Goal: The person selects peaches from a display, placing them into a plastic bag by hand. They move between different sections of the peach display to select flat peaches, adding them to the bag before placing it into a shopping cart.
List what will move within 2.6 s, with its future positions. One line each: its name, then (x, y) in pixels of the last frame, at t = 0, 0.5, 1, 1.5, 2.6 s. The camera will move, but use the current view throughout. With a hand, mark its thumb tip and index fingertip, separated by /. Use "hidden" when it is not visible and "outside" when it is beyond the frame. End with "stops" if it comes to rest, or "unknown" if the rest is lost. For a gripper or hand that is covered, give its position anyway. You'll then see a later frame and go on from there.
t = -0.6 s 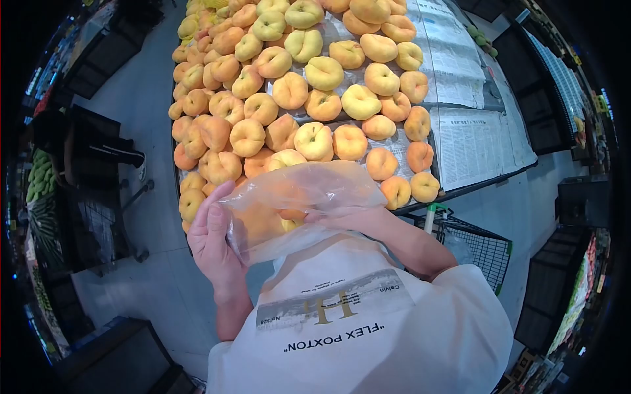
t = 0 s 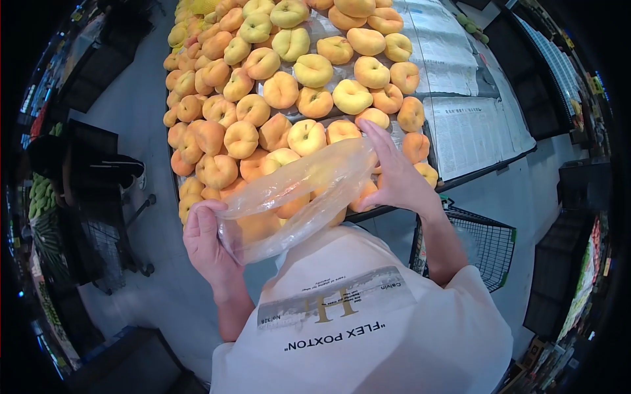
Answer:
clear plastic bag of peaches: (291, 202) (319, 207) (306, 201) (419, 239) (468, 257)
left hand: (195, 205)/(218, 205) (277, 199)/(296, 194) (305, 231)/(288, 190) (357, 254)/(358, 204) (445, 257)/(439, 254)
right hand: (353, 198)/(364, 122) (289, 215)/(286, 205) (319, 200)/(313, 190) (461, 262)/(465, 250) (482, 276)/(480, 274)

